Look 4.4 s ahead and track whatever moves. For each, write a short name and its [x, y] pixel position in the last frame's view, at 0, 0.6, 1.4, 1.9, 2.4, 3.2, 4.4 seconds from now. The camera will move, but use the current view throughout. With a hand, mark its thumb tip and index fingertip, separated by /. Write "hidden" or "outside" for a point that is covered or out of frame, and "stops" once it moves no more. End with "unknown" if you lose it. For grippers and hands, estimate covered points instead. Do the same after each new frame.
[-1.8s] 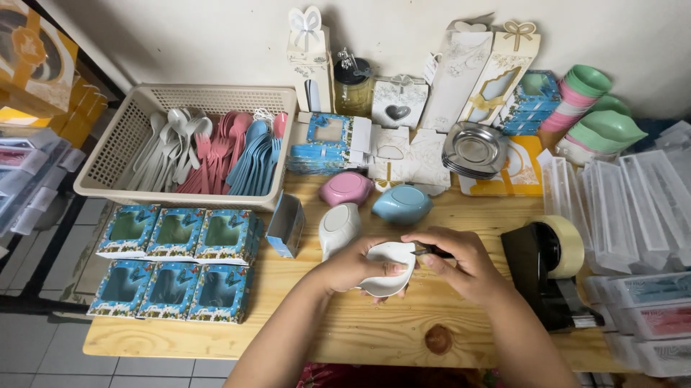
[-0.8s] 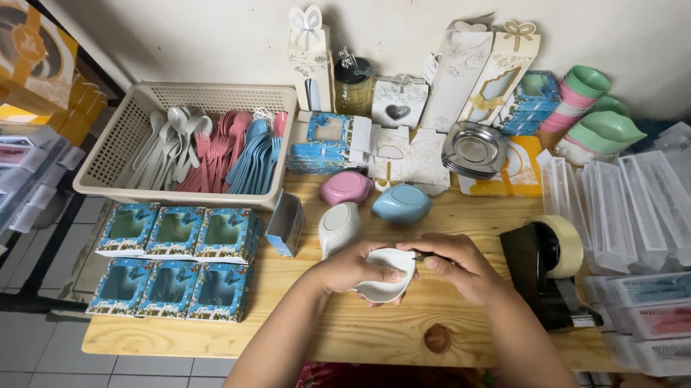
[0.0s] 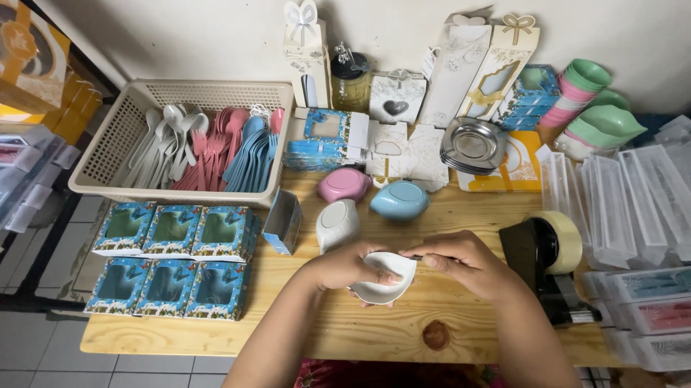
white leaf-shaped bowl: [383, 278] [384, 268] [387, 273] [395, 256] [378, 230] [386, 279] [380, 279]
small black thread snips: [430, 258] [428, 248] [444, 247] [442, 237] [436, 252] [427, 251] [423, 250]
left hand: [399, 282]/[398, 278] [404, 270]/[404, 264] [402, 275]/[404, 269] [395, 262]/[409, 235] [390, 212]/[392, 209] [417, 273]/[424, 260] [404, 270]/[412, 263]
right hand: [425, 255]/[399, 251] [423, 245]/[396, 231] [415, 261]/[410, 248] [416, 237]/[413, 227] [409, 244]/[414, 244] [424, 254]/[408, 235] [426, 251]/[402, 241]

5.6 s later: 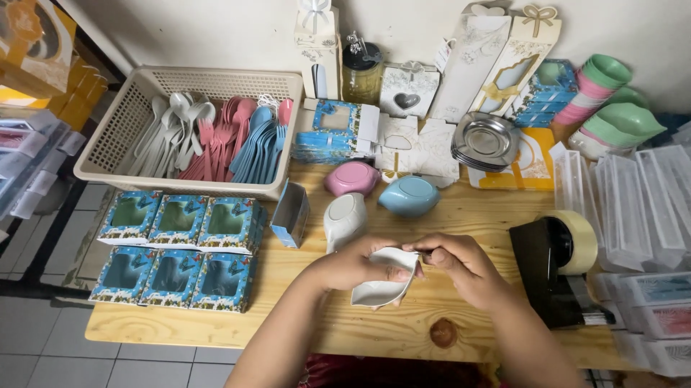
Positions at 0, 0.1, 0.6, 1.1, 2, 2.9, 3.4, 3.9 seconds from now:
white leaf-shaped bowl: [385, 278] [386, 277] [384, 274] [386, 275] [412, 268] [397, 242] stops
small black thread snips: [429, 255] [429, 253] [427, 251] [425, 251] [441, 241] [420, 235] stops
left hand: [414, 277]/[415, 274] [413, 274]/[416, 270] [413, 270]/[412, 268] [414, 271]/[414, 271] [416, 272]/[426, 225] [408, 259]/[419, 225] [407, 262]/[419, 228] [412, 259]/[417, 229]
right hand: [437, 250]/[410, 251] [434, 254]/[405, 239] [426, 254]/[410, 234] [439, 253]/[412, 238] [427, 237]/[422, 235] [421, 244]/[416, 215] stops

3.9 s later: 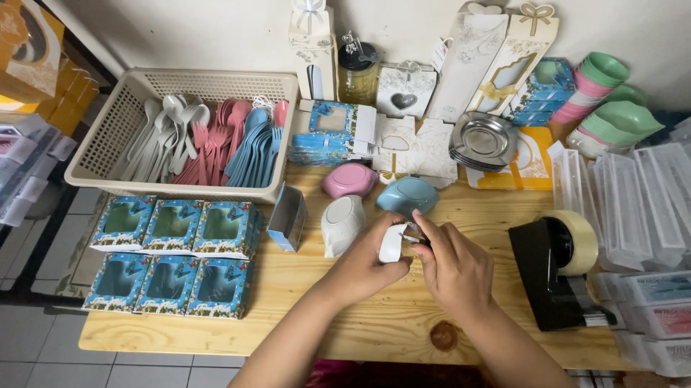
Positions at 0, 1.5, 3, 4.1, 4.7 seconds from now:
left hand: [410, 262]/[414, 231] [411, 262]/[417, 235] [405, 274]/[421, 244] [400, 268]/[410, 244] [400, 268]/[413, 239]
right hand: [418, 247]/[412, 216] [420, 249]/[418, 224] [427, 254]/[417, 225] [422, 252]/[420, 225] [438, 236]/[427, 248]

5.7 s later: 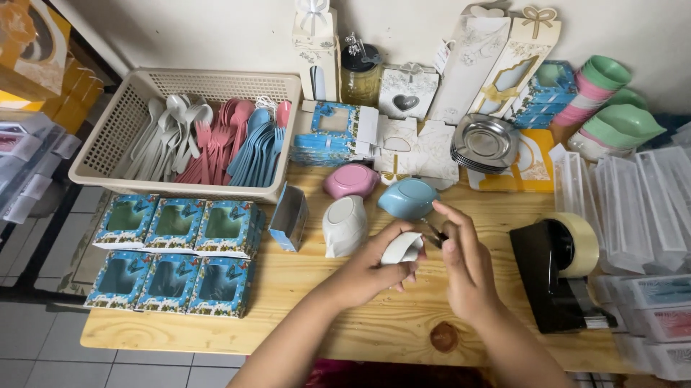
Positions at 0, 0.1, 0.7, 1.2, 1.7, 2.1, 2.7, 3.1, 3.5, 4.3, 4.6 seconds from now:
white leaf-shaped bowl: [401, 249] [397, 248] [394, 249] [395, 247] [392, 245] [389, 241] [391, 242] [393, 245] [398, 249] stops
small black thread snips: [437, 235] [434, 243] [436, 244] [437, 242] [435, 241] [428, 251] [427, 251] [429, 253] [441, 243] [440, 242] [454, 240]
left hand: [416, 268]/[426, 239] [417, 265]/[421, 232] [402, 266]/[412, 233] [401, 265]/[411, 228] [400, 262]/[409, 230] [400, 257]/[404, 223] [401, 259]/[406, 229] [402, 264]/[410, 233] stops
right hand: [447, 241]/[435, 202] [432, 248]/[438, 208] [424, 251]/[445, 213] [424, 246]/[452, 214] [426, 245]/[446, 211] [414, 259]/[441, 219] [414, 260]/[441, 219] [418, 261]/[443, 217] [426, 246]/[460, 215] [427, 242]/[453, 211] [440, 239]/[468, 210]

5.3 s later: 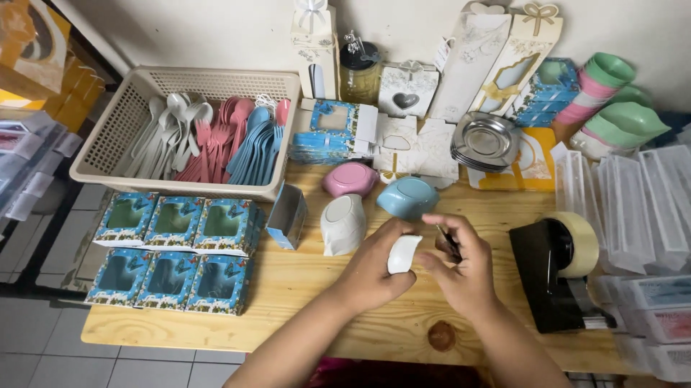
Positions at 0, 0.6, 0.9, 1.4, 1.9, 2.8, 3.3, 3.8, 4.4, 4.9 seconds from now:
white leaf-shaped bowl: [403, 254] [409, 265] [403, 273] [398, 290] [397, 290] [396, 292] [390, 305] stops
small black thread snips: [449, 242] [460, 237] [461, 232] [439, 255] [433, 258] [435, 261] [439, 275] [437, 276] [439, 281] [437, 275]
left hand: [407, 268]/[419, 237] [415, 267]/[434, 250] [419, 251]/[437, 247] [428, 275]/[438, 272] [424, 271]/[431, 275] [423, 278]/[437, 272] [425, 304]/[431, 306] [426, 299]/[429, 306] stops
right hand: [420, 250]/[429, 219] [435, 227]/[427, 239] [438, 235]/[430, 223] [427, 264]/[417, 240] [433, 259]/[418, 244] [432, 262]/[414, 251] [437, 278]/[415, 279] [436, 283]/[414, 279] [435, 286]/[415, 286] [434, 283]/[416, 278]

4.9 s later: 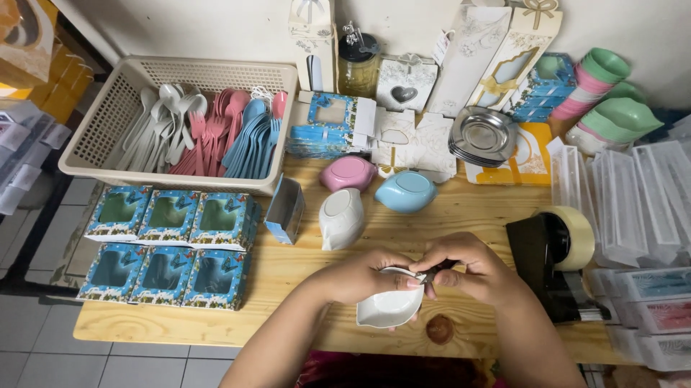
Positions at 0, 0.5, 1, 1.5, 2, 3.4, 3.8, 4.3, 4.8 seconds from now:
white leaf-shaped bowl: [390, 299] [391, 294] [391, 284] [390, 286] [390, 282] [397, 263] [400, 259] [401, 255] [404, 274]
small black thread snips: [436, 269] [435, 263] [428, 252] [425, 250] [430, 255] [430, 240] [427, 244] [449, 229] [456, 247]
left hand: [423, 290]/[426, 295] [419, 275]/[430, 276] [420, 271]/[430, 268] [416, 269]/[426, 279] [415, 265]/[423, 273] [406, 237]/[425, 234] [403, 241]/[427, 232] [392, 242]/[414, 230] [410, 253]/[429, 238]
right hand: [433, 277]/[415, 272] [431, 272]/[412, 261] [420, 259]/[411, 238] [427, 258]/[418, 237] [431, 261]/[431, 238] [428, 243]/[419, 230] [427, 247]/[422, 238] [442, 234]/[432, 221] [425, 236]/[426, 239]

